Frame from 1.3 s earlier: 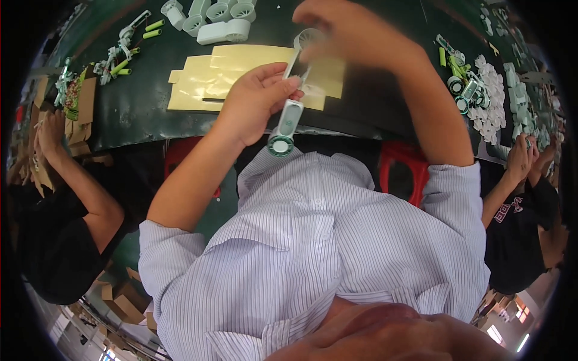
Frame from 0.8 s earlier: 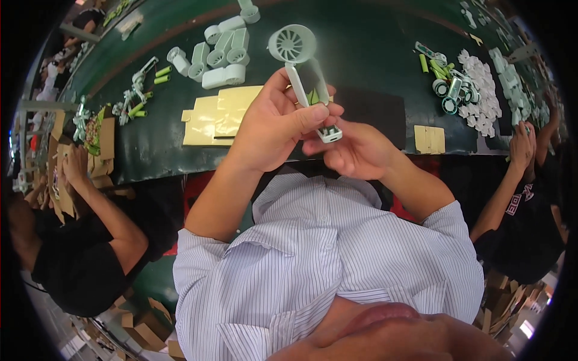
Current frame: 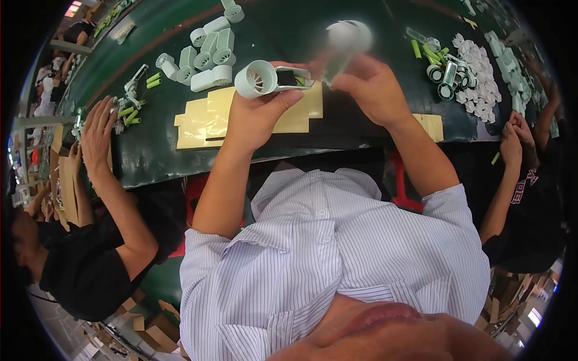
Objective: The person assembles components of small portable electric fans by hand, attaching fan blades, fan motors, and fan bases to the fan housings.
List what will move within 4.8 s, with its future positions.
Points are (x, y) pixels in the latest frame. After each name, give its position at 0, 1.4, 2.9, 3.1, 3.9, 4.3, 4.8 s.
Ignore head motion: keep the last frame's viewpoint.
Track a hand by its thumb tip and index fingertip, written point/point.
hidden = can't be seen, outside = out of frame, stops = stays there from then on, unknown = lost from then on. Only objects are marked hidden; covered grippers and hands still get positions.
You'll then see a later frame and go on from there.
mint fan housing with grille: (271, 79) (280, 77) (296, 76) (286, 83) (287, 85) (284, 87) (299, 100)
mint fan front with motor and blades: (341, 51) (312, 65) (301, 87) (304, 82) (325, 64) (324, 65) (317, 72)
left hand: (301, 95)/(294, 68) (309, 95)/(303, 77) (313, 98)/(292, 61) (323, 103)/(297, 72) (318, 104)/(296, 74) (314, 104)/(304, 84) (322, 115)/(315, 91)
right hand: (335, 79)/(323, 58) (326, 89)/(319, 66) (331, 95)/(324, 63) (327, 90)/(321, 71) (335, 89)/(328, 70) (335, 84)/(320, 71) (330, 88)/(318, 78)

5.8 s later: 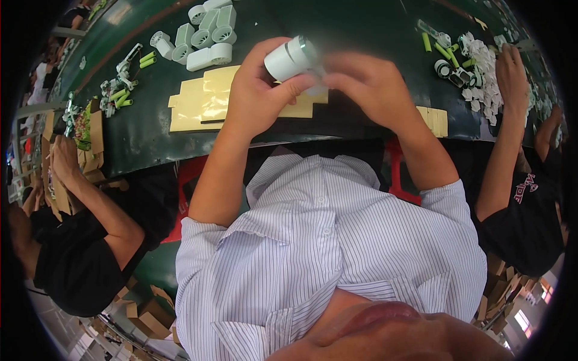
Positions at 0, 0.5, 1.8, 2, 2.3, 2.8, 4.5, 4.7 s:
mint fan housing with grille: (289, 66) (288, 60) (306, 74) (310, 74) (306, 74) (309, 81) outside outside
mint fan front with motor and blades: (309, 60) (305, 52) (307, 90) (311, 89) (307, 89) (312, 75) outside outside
left hand: (310, 80)/(295, 47) (306, 66)/(291, 37) (308, 104)/(298, 57) (312, 101)/(300, 57) (307, 96)/(298, 57) (286, 14)/(302, 65) (292, 80)/(302, 80) (290, 78)/(307, 77)
right hand: (330, 79)/(327, 61) (325, 71)/(319, 55) (338, 92)/(324, 52) (337, 88)/(326, 50) (330, 88)/(322, 53) (327, 77)/(314, 95) outside outside

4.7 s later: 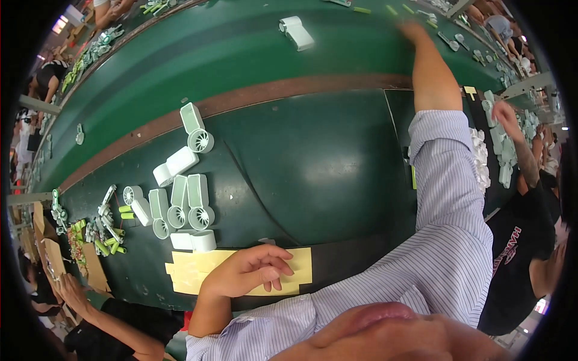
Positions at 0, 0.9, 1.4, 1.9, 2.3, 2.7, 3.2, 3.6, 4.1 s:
mint fan housing with grille: (193, 241) (193, 241) (193, 241) (193, 241) (193, 241) (193, 241) (193, 241) (185, 232) (250, 261)
mint fan front with motor and blades: hidden (334, 57) (281, 216) (281, 216) (286, 239) (341, 297) (339, 279) (325, 275) (326, 295)
green cylindrical battery: hidden (358, 70) (339, 138) (312, 218) (278, 232) (298, 264) (296, 237) (296, 227) (288, 256)
green cylindrical battery: hidden hidden (303, 190) (310, 200) stops
left hand: (275, 270)/(287, 256) (289, 271)/(289, 257) (304, 263)/(290, 246) (308, 257)/(282, 231) (303, 259)/(282, 234) (297, 298)/(285, 281) (220, 265)/(201, 243) (189, 247)/(173, 228) (239, 274)/(234, 244)
right hand: (384, 20)/(390, 14) (360, 52)/(351, 56) (318, 196)/(321, 187) (309, 211)/(311, 203) (308, 256)/(301, 241) (310, 299)/(287, 284) (319, 266)/(305, 257) (317, 253)/(309, 250) (317, 281)/(311, 276)

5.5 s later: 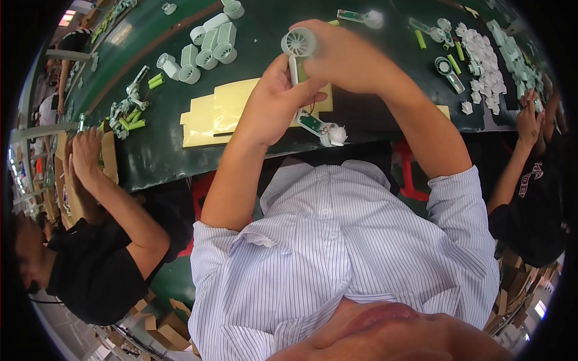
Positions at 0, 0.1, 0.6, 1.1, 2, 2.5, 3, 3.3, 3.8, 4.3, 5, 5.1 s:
mint fan housing with grille: (299, 59) (294, 56) (294, 55) (262, 83) (295, 102) (296, 100) (300, 96) (300, 92) (301, 88) (278, 75) (255, 70) (259, 86)
mint fan front with motor and blades: (321, 128) (319, 127) (317, 122) (272, 142) (297, 154) (297, 155) (298, 153) (297, 156) (297, 154) (324, 126) (336, 62) (332, 59)
green cylindrical battery: (302, 70) (296, 69) (291, 69) (252, 93) hidden hidden hidden hidden hidden hidden (287, 78) (291, 89)
left hand: (319, 77)/(314, 54) (309, 73)/(302, 53) (299, 77)/(292, 66) (267, 100)/(281, 102) (298, 105)/(300, 101) (300, 106)/(302, 101) (301, 100)/(299, 98) (300, 104)/(298, 100) (299, 106)/(297, 98) (303, 94)/(305, 68) (288, 85)/(282, 65) (301, 102)/(287, 76)
right hand: (309, 63)/(293, 30) (304, 60)/(291, 33) (296, 58)/(287, 37) (334, 122)/(328, 108) (310, 87)/(303, 77) (311, 91)/(305, 84) (314, 87)/(310, 79) (310, 93)/(292, 45) (304, 80)/(298, 44) (334, 111)/(306, 136) (332, 82)/(311, 75) (335, 79)/(312, 74)

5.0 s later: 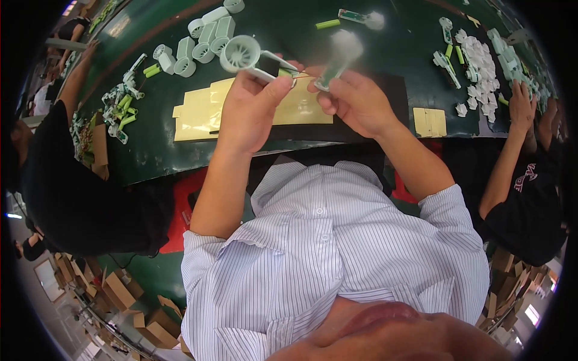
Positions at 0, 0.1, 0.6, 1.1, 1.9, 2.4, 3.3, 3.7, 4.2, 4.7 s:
mint fan housing with grille: (257, 60) (260, 78) (298, 107) (270, 76) (281, 81) (283, 82) (275, 79) (303, 78) (311, 78) (306, 79)
mint fan front with motor and blades: (338, 60) (334, 56) (330, 54) (338, 48) (332, 57) (315, 68) (293, 76) (302, 94) (310, 92) (307, 74)
green cylindrical battery: (286, 73) (290, 85) (296, 85) (301, 86) hidden hidden hidden hidden hidden hidden
left hand: (288, 79)/(283, 59) (301, 97)/(287, 71) (327, 125)/(321, 95) (314, 97)/(297, 67) (316, 97)/(298, 73) (318, 99)/(305, 80) (299, 78)/(281, 59) (306, 107)/(292, 61) (311, 103)/(301, 67) (304, 67)/(303, 51)
right hand: (333, 79)/(311, 72) (336, 76)/(312, 70) (335, 76)/(314, 79) (334, 77)/(316, 70) (331, 89)/(326, 67) (329, 94)/(325, 70) (322, 92)/(315, 65) (336, 94)/(323, 60) (339, 96)/(329, 62) (323, 87)/(312, 75)

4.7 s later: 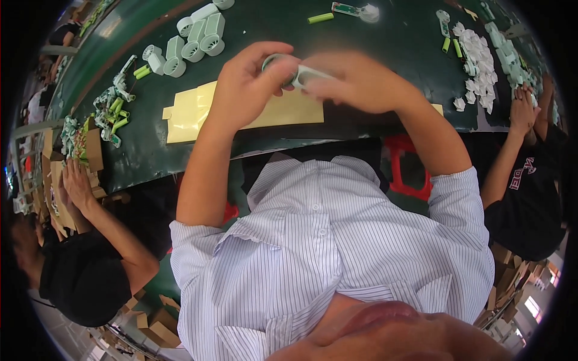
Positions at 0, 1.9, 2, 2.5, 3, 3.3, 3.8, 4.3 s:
mint fan housing with grille: (213, 35) (213, 35) (213, 35) (211, 30) (276, 52) (288, 63) (253, 8) (276, 26)
mint fan front with motor and blades: (356, 11) (356, 11) (356, 11) (360, 33) (354, 91) (322, 103) (302, 104) (281, 105)
green cylindrical battery: (321, 18) (321, 18) (321, 18) (315, 12) (301, 46) (307, 70) (260, 20) (272, 32)
left hand: (294, 65)/(293, 47) (261, 55)/(263, 50) (252, 56)/(251, 50) (225, 42)/(199, 43) (274, 66)/(263, 37) (286, 74)/(292, 37) (275, 26)/(286, 21) (275, 47)/(286, 57)
right hand: (314, 84)/(304, 72) outside (344, 21)/(318, 3) (329, 14)/(321, 7) (329, 53)/(319, 39) (318, 64)/(322, 65) (273, 42)/(284, 22) (277, 35)/(277, 5)

